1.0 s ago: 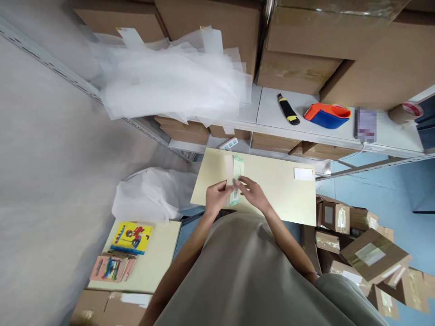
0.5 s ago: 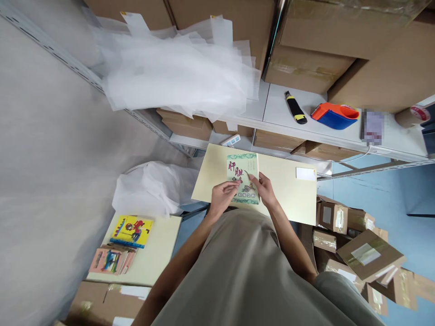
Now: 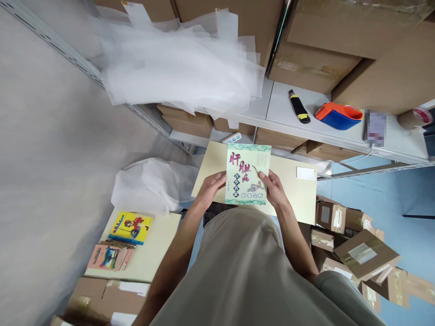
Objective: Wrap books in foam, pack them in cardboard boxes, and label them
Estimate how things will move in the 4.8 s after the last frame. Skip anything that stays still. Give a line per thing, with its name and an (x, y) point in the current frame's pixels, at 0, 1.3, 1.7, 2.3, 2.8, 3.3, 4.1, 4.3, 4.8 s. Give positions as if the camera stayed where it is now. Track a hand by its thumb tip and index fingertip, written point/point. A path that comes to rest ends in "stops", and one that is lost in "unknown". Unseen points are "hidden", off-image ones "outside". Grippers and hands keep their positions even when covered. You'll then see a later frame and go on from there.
green paperback book: (247, 174) (252, 182) (247, 183) (243, 176) (244, 182) (223, 174) (219, 164) stops
left hand: (228, 176)/(232, 175) (236, 181)/(235, 174) (230, 182)/(231, 172) (233, 176)/(227, 183) (215, 170)/(227, 175) (212, 172)/(211, 167) (210, 167)/(209, 163) (198, 171)/(199, 167) (141, 193)/(144, 197)
right hand: (259, 174)/(253, 169) (259, 186)/(255, 168) (267, 176)/(259, 168) (262, 179)/(258, 188) (265, 173)/(251, 177) (230, 177)/(229, 169) (222, 170)/(224, 165) (215, 168)/(217, 165) (170, 178)/(170, 178)

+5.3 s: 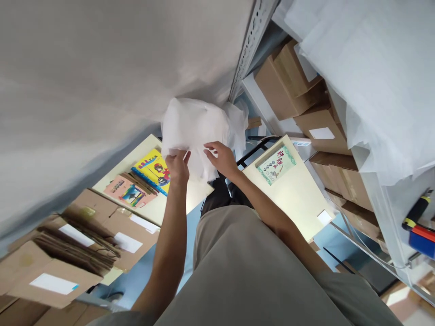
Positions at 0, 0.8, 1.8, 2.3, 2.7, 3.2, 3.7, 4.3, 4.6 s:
white foam sheet: hidden hidden hidden hidden (176, 138) (178, 142) (223, 163) (319, 201) (321, 203)
left hand: (186, 148)/(181, 149) (188, 151)/(190, 157) (217, 165)/(217, 168) (187, 160)/(191, 156) (185, 164)/(190, 161) (189, 166)/(191, 162) (195, 165)/(201, 164) (213, 163)/(210, 162) (283, 177)/(276, 169)
right hand: (204, 149)/(201, 147) (185, 146)/(183, 145) (200, 137)/(201, 139) (207, 147)/(205, 146) (197, 154)/(190, 140) (198, 147)/(186, 126) (265, 148)/(261, 141) (352, 206)/(346, 201) (328, 219)/(323, 214)

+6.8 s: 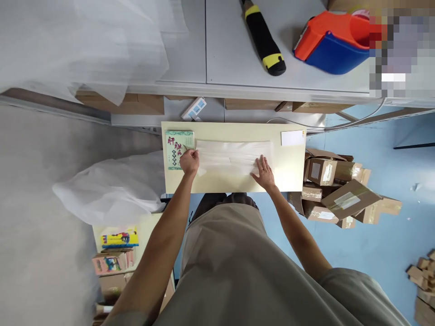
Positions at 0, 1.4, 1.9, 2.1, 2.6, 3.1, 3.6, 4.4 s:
green paperback book: (179, 149) (179, 149) (176, 151) (174, 154) (240, 167) (259, 164) stops
white foam sheet: (232, 156) (255, 164) (257, 160) (257, 160) (257, 160) (257, 160) (227, 158) (223, 160)
left hand: (197, 151)/(197, 153) (193, 165)/(187, 152) (173, 161)/(174, 162) (171, 163)/(173, 165) (230, 175)/(226, 175) (246, 171)/(243, 172) (245, 171)/(241, 172) (213, 170)/(204, 168)
right hand: (252, 173)/(257, 157) (217, 164)/(223, 155) (192, 167)/(196, 155) (189, 164)/(191, 161) (247, 172)/(246, 168) (262, 167)/(261, 166) (272, 164)/(273, 160) (261, 165)/(263, 169)

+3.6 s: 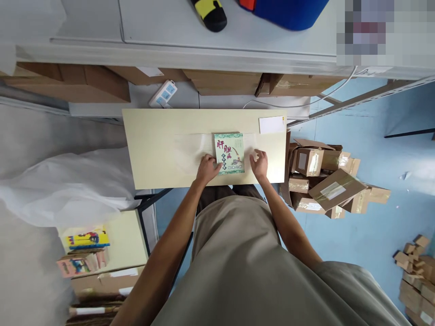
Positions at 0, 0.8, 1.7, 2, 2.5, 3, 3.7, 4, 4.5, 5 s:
green paperback book: (229, 153) (229, 153) (229, 153) (229, 153) (229, 153) (230, 152) (197, 156) (190, 157) (173, 154) (135, 140)
white foam sheet: (209, 151) (205, 153) (229, 146) (231, 148) (229, 147) (229, 148) (208, 150) (203, 153) (190, 152) (151, 137)
left hand: (221, 164)/(218, 165) (186, 163)/(176, 161) (242, 158)/(241, 161) (246, 161)/(245, 158) (242, 159)/(241, 154) (230, 169)/(230, 156) (211, 164)/(206, 160) (193, 166)/(190, 163) (174, 163)/(170, 149) (139, 152)/(135, 139)
right hand: (250, 155)/(252, 151) (237, 157)/(240, 160) (239, 154)/(240, 157) (248, 151)/(248, 156) (248, 151)/(245, 150) (240, 157)/(240, 151) (206, 157)/(207, 163) (208, 156)/(211, 153) (189, 159)/(196, 158) unknown

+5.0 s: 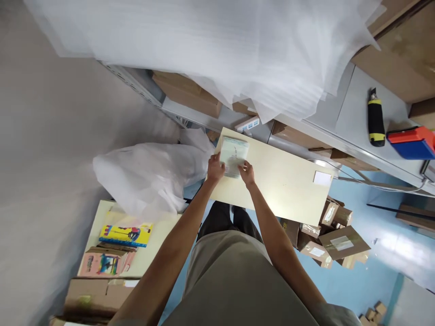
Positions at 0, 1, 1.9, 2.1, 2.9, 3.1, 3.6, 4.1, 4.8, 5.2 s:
cardboard box with white labels: (101, 297) (101, 297) (134, 299) (131, 302) outside outside outside (283, 259) (309, 212) (301, 203)
left hand: (223, 165)/(221, 152) (175, 312)/(178, 302) outside outside outside outside outside (244, 279)/(238, 258) (277, 201)/(282, 190) (266, 196)/(264, 184)

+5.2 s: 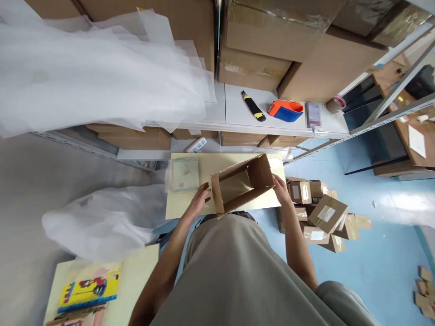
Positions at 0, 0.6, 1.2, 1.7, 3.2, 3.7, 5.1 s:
cardboard box with white labels: (242, 184) (241, 175) (235, 179) (238, 175) (236, 176) (234, 173) (234, 173)
orange and blue tape dispenser: (286, 110) (286, 110) (286, 110) (286, 110) (286, 110) (286, 110) (256, 168)
left hand: (209, 189)/(210, 182) (222, 173)/(217, 170) (223, 173)/(215, 170) (217, 173)/(211, 168) (223, 167)/(216, 169) (240, 148)/(233, 149) (247, 177)/(242, 168)
right hand: (272, 176)/(266, 175) (273, 168)/(264, 170) (261, 171)/(260, 173) (272, 167)/(266, 165) (264, 171)/(259, 166) (277, 155)/(277, 143) (252, 180)/(254, 169)

